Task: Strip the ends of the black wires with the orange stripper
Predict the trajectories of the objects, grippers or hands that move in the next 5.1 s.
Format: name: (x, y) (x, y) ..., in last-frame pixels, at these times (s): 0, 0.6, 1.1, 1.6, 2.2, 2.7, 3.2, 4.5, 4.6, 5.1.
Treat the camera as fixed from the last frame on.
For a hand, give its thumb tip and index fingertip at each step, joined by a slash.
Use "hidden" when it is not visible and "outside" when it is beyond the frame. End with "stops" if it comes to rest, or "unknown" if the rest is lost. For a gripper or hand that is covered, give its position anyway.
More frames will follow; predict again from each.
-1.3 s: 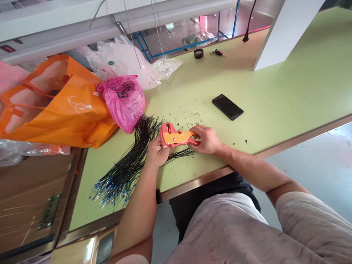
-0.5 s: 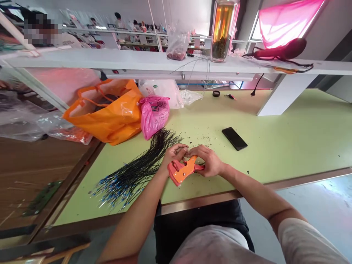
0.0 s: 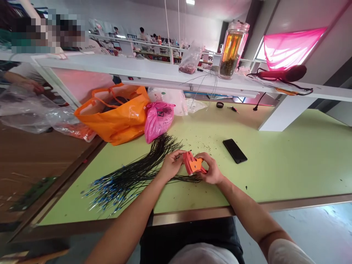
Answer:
orange wire stripper: (194, 165) (186, 162) (184, 162) (183, 162) (202, 149) (211, 144) (211, 145) (206, 147) (195, 156) (180, 192)
thin black wire: (182, 156) (174, 166) (173, 167) (172, 168) (184, 164) (186, 163) (187, 166) hidden hidden hidden
left hand: (190, 155)/(188, 155) (188, 161)/(185, 159) (185, 167)/(182, 163) (186, 167)/(181, 164) (186, 155)/(183, 157) (185, 155)/(186, 153) (190, 167)/(190, 162) (173, 158)/(170, 150) (176, 160)/(173, 149) (172, 155)/(168, 144)
right hand: (195, 171)/(195, 160) (193, 168)/(194, 158) (193, 168)/(193, 157) (192, 168)/(193, 163) (197, 161)/(198, 158) (202, 155)/(202, 153) (205, 153)/(203, 151) (200, 160)/(201, 157) (196, 170)/(196, 164) (196, 192)/(186, 184)

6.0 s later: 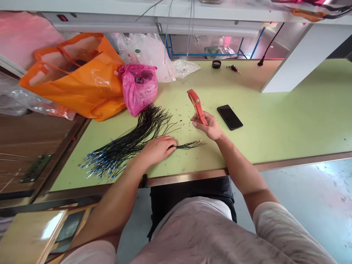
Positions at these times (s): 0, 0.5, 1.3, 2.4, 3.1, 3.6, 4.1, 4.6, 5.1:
orange wire stripper: (198, 109) (191, 115) (188, 117) (172, 143) (186, 120) (190, 116) (175, 150) (173, 148) (175, 154)
thin black wire: hidden (173, 140) (174, 132) (172, 130) (174, 130) (176, 132) (175, 134) (173, 131) (166, 129)
left hand: (176, 147)/(176, 150) (173, 140)/(173, 142) (175, 136)/(174, 135) (176, 128)/(171, 125) (176, 131)/(176, 129) (178, 133)/(180, 136) (179, 133)/(177, 137) (169, 124)/(172, 131) (168, 123)/(169, 130)
right hand: (191, 124)/(194, 119) (189, 131)/(189, 126) (184, 134)/(186, 128) (183, 150)/(176, 142) (180, 138)/(183, 133) (183, 134)/(185, 129) (183, 150)/(177, 141) (187, 149)/(180, 141) (189, 154)/(178, 144)

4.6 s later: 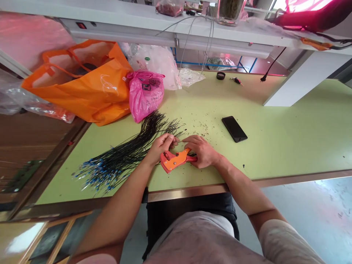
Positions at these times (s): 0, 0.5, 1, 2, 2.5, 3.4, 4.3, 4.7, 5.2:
orange wire stripper: (177, 159) (178, 165) (183, 182) (205, 128) (199, 125) (180, 142) (175, 147) (173, 149) (172, 152)
thin black wire: (178, 141) (171, 139) (164, 138) (184, 141) (179, 138) (167, 148) (163, 153) (161, 155) (160, 157)
left hand: (176, 134)/(177, 140) (174, 133)/(173, 139) (163, 128)/(164, 133) (185, 142)/(184, 145) (181, 137)/(179, 139) (181, 145)/(177, 142) (173, 143)/(174, 142) (171, 147)/(174, 143) (167, 144)/(172, 144)
right hand: (191, 160)/(184, 152) (193, 166)/(182, 155) (192, 184)/(188, 170) (195, 146)/(196, 138) (191, 139)/(193, 133) (191, 149)/(188, 137) (186, 151)/(185, 139) (184, 151)/(185, 143) (180, 151)/(185, 144)

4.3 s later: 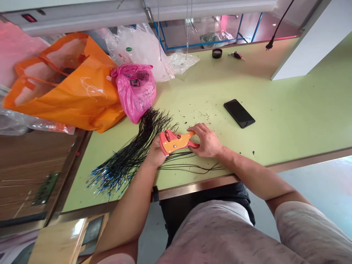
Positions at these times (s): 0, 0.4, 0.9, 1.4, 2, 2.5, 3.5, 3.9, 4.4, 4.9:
orange wire stripper: (177, 142) (176, 145) (175, 148) (174, 149) (189, 125) (175, 146) (173, 149) (178, 141) (196, 121) (194, 123)
thin black wire: (164, 152) (163, 154) (162, 156) (162, 157) (177, 138) (163, 156) (160, 156) (166, 153) (184, 140) (184, 140)
left hand: (173, 140)/(174, 138) (171, 145)/(174, 139) (165, 142)/(173, 140) (166, 144)/(173, 142) (173, 142)/(176, 143) (166, 142)/(172, 141) (165, 142)/(171, 140) (170, 143)/(174, 141) (185, 143)/(186, 143) (182, 138)/(184, 142)
right hand: (189, 145)/(186, 132) (187, 146)/(187, 137) (183, 146)/(187, 138) (183, 146)/(188, 140) (190, 137)/(192, 128) (188, 148)/(185, 138) (185, 147)/(188, 142) (187, 145)/(189, 138) (187, 141)/(190, 134) (187, 142)/(191, 136)

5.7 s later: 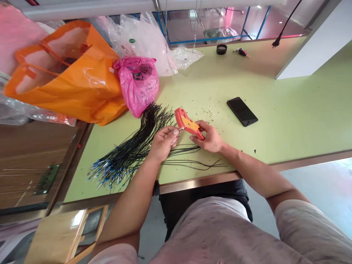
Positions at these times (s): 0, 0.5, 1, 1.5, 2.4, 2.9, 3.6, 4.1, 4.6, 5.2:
orange wire stripper: (189, 125) (198, 118) (197, 120) (194, 122) (195, 121) (192, 125) (196, 119) (201, 114) (199, 117) (180, 142)
thin black wire: (178, 131) (183, 132) (184, 134) (186, 136) (183, 133) (182, 133) (183, 135) (185, 134) (183, 135) (168, 148)
left hand: (181, 131)/(177, 134) (185, 132)/(182, 136) (186, 132)/(184, 136) (189, 137)/(187, 139) (186, 135)/(185, 135) (187, 133)/(185, 129) (182, 132)/(185, 123) (188, 136)/(186, 133) (185, 132)/(185, 135) (179, 131)/(176, 135)
right hand: (190, 139)/(192, 129) (190, 141)/(191, 132) (190, 143)/(192, 134) (192, 140)/(191, 132) (191, 140)/(190, 132) (190, 144)/(187, 135) (190, 141)/(191, 134) (192, 136)/(193, 128) (190, 140)/(191, 132) (193, 143)/(188, 134)

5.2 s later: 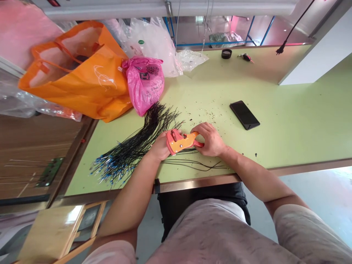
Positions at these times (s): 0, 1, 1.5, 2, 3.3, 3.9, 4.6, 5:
orange wire stripper: (183, 142) (180, 143) (180, 144) (180, 143) (179, 143) (198, 119) (204, 108) (200, 113)
thin black wire: (170, 147) (168, 150) (168, 151) (167, 151) (168, 151) (185, 133) (183, 132) (182, 130)
left hand: (182, 131)/(179, 135) (181, 133)/(176, 135) (182, 134)/(176, 136) (180, 133)/(175, 134) (181, 132)/(179, 135) (188, 135)/(186, 136) (185, 131)/(185, 135) (182, 129)/(182, 132)
right hand: (195, 143)/(190, 134) (187, 142)/(190, 134) (187, 142)/(191, 135) (188, 141)/(193, 137) (187, 142)/(193, 138) (194, 137)/(195, 131) (200, 129)/(196, 117) (195, 130)/(197, 124)

